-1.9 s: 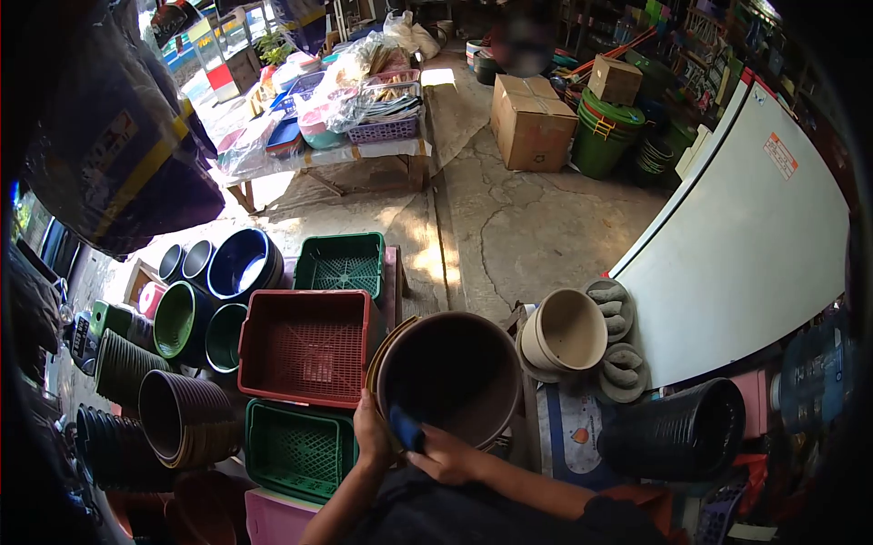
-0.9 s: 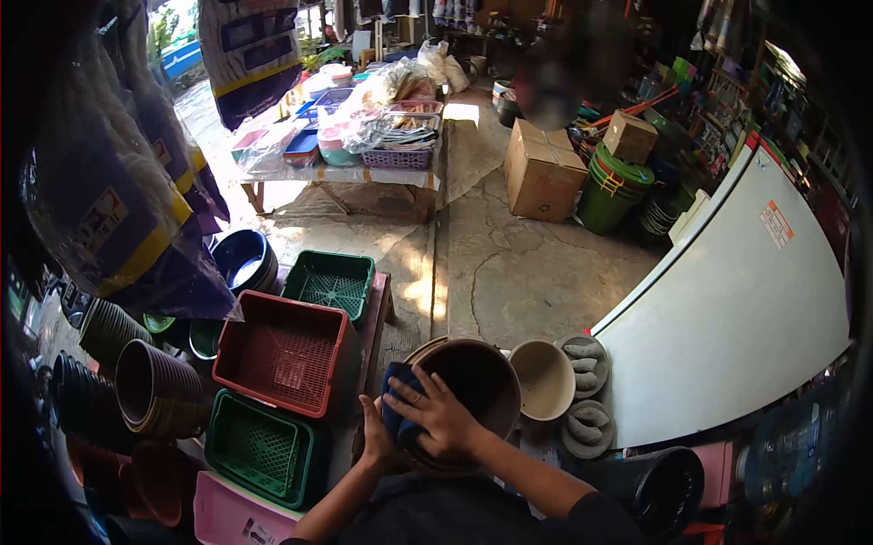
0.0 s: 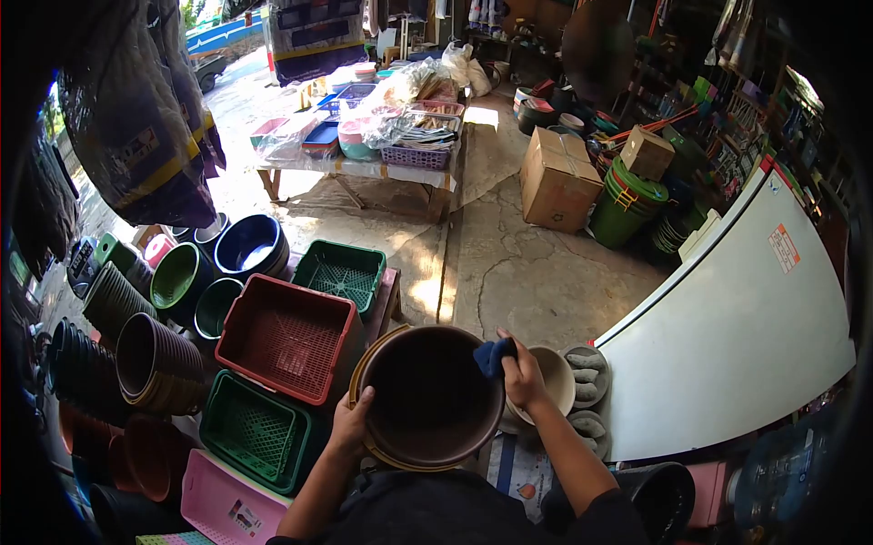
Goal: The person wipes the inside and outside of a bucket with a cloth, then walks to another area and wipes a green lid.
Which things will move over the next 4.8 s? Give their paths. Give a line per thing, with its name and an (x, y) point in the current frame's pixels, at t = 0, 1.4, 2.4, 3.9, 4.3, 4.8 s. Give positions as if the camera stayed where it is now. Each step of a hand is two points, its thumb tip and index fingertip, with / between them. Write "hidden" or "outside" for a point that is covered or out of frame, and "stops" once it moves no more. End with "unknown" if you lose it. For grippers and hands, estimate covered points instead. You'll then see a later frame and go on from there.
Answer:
brown bucket with yellow handle: (428, 396) (435, 398) (454, 428) (430, 336) (399, 343) (414, 392)
blue cloth: (492, 356) (496, 368) (447, 369) (443, 389) (495, 368) (484, 336)
left hand: (368, 388)/(376, 383) (430, 470)/(431, 448) (411, 430)/(401, 424) (356, 359)/(384, 357) (351, 365)/(380, 364) (333, 343)/(363, 347)
right hand: (505, 357)/(501, 334) (484, 382)/(490, 370) (446, 389)/(456, 350) (406, 426)/(432, 380) (471, 389)/(496, 355) (479, 334)/(456, 341)

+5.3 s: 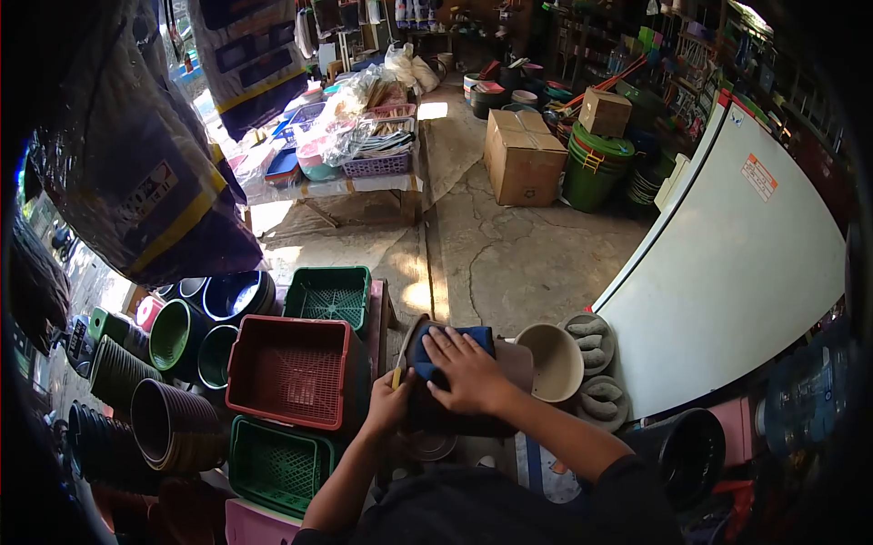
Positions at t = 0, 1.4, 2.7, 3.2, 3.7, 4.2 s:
brown bucket with yellow handle: (467, 384) (453, 409) (393, 385) (415, 391) (388, 428) (346, 446)
blue cloth: (456, 350) (443, 367) (412, 398) (487, 382) (438, 413) (400, 442)
left hand: (412, 370)/(416, 384) (397, 391)/(405, 397) (323, 404)/(343, 395) (384, 419)/(377, 418) (438, 460)/(432, 442) (374, 501)/(327, 505)
right hand: (430, 389)/(430, 337) (444, 387)/(443, 358) (427, 431)/(401, 389) (496, 372)/(483, 375) (426, 396)/(425, 395) (386, 427)/(383, 418)

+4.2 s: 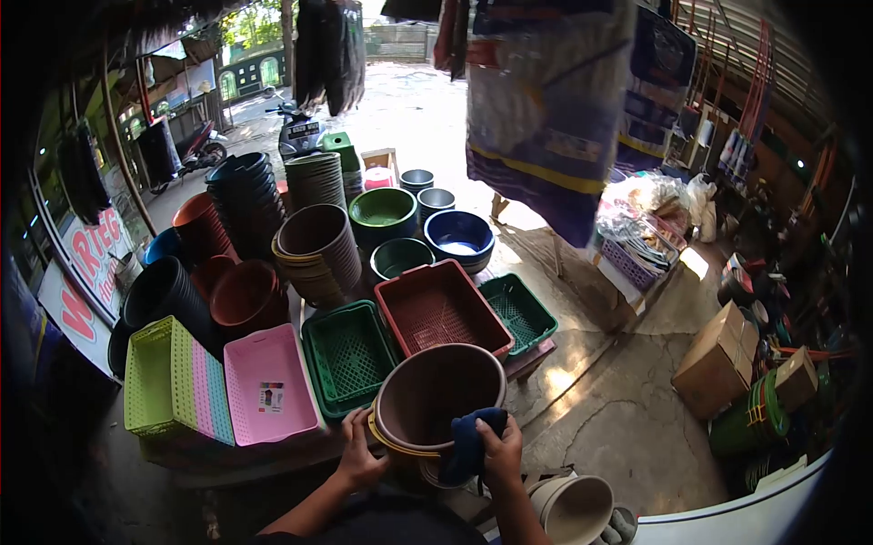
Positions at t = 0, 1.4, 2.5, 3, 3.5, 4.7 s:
brown bucket with yellow handle: (439, 402) (315, 211) (325, 246) (325, 247) (325, 248) (313, 231)
blue cloth: (472, 440) (340, 211) (347, 243) (345, 243) (342, 245) (497, 450)
left hand: (396, 447)/(369, 412) (267, 211)/(267, 212) (285, 249)/(275, 243) (286, 251)/(277, 249) (282, 248)/(279, 254) (462, 427)/(463, 410)
right hand: (480, 422)/(484, 416) (333, 194)/(336, 198) (340, 229)/(350, 219) (341, 229)/(350, 221) (339, 230)/(342, 234) (504, 454)/(501, 446)

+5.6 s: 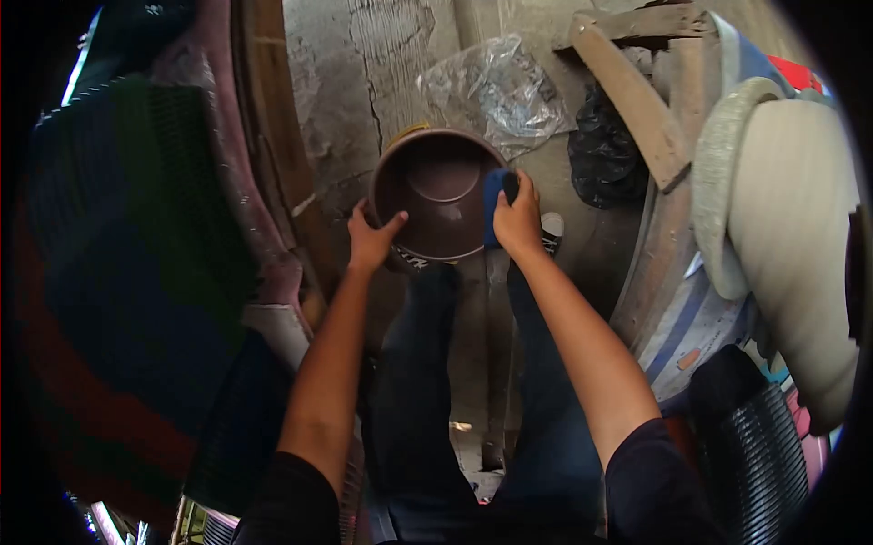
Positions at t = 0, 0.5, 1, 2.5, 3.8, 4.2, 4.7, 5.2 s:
brown bucket with yellow handle: (439, 195) (437, 193) (468, 258) hidden hidden hidden hidden hidden
blue cloth: (498, 202) (488, 204) (555, 270) hidden hidden hidden hidden hidden
left hand: (403, 214)/(370, 201) (389, 203)/(376, 197) (393, 270)/(389, 250) unknown
right hand: (500, 192)/(520, 172) (495, 192)/(511, 167) (574, 240)/(592, 210) outside outside unknown

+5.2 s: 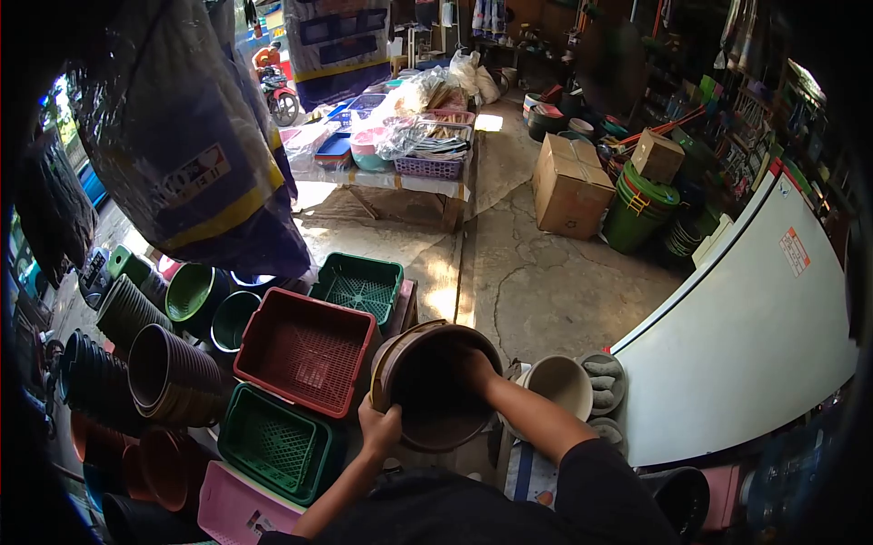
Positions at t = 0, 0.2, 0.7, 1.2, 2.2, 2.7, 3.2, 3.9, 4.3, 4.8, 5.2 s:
brown bucket with yellow handle: (439, 386) (437, 382) (446, 394) (434, 396) (432, 380) (460, 406) (423, 362) (418, 405) (422, 416) (412, 433) (442, 402)
blue cloth: hidden hidden (454, 355) (440, 375) (404, 421) (482, 336) (485, 389) (433, 418) (425, 437) (448, 407) (430, 412)
left hand: (395, 406)/(391, 396) (390, 403)/(385, 391) (402, 405)/(397, 409) (383, 395)/(385, 410) (350, 382)/(380, 389) (409, 390)/(417, 396) (365, 374)/(379, 371) (423, 415)/(419, 412) (415, 452)/(426, 399) (405, 423)/(404, 414) (419, 418)/(405, 400)
right hand: (462, 352)/(450, 345) (440, 412)/(444, 407) (481, 338)/(461, 335) (425, 442)/(434, 435) (396, 468)/(391, 425) (459, 361)/(473, 328) (472, 418)/(496, 384) (441, 435)/(430, 399) (439, 436)/(416, 423) (466, 438)/(444, 393) (434, 459)/(409, 424)

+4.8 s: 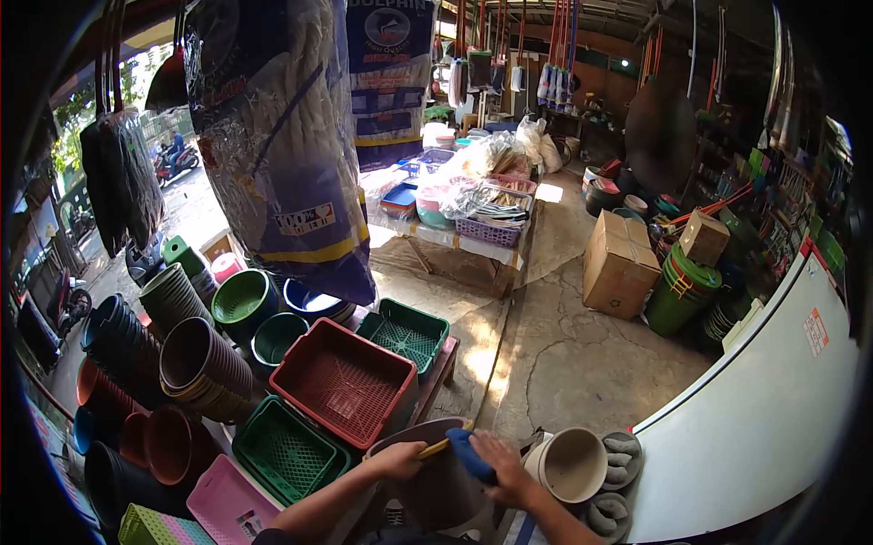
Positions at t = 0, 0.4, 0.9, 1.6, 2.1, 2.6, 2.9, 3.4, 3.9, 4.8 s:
brown bucket with yellow handle: (430, 474) (466, 450) (459, 447) (460, 456) (458, 422) (453, 417) (430, 400) (412, 455) (423, 457) (440, 425)
blue cloth: (471, 455) (452, 457) (451, 440) (469, 414) (436, 431) (434, 464) (453, 468) (477, 419) (444, 413) (524, 428)
left hand: (426, 464)/(426, 456) (442, 460)/(431, 443) (429, 451)/(424, 436) (426, 453)/(426, 441) (421, 424)/(418, 416) (392, 432)/(404, 429) (364, 428)/(385, 426) (348, 423)/(369, 426) (383, 435)/(390, 434) (366, 422)/(387, 429)
right hand: (480, 486)/(470, 442) (446, 499)/(431, 464) (445, 475)/(435, 431) (462, 428)/(463, 398) (421, 479)/(411, 438) (431, 501)/(419, 469) (430, 499)/(443, 462) (483, 426)/(466, 425) (427, 427)/(442, 407) (526, 432)/(513, 413)

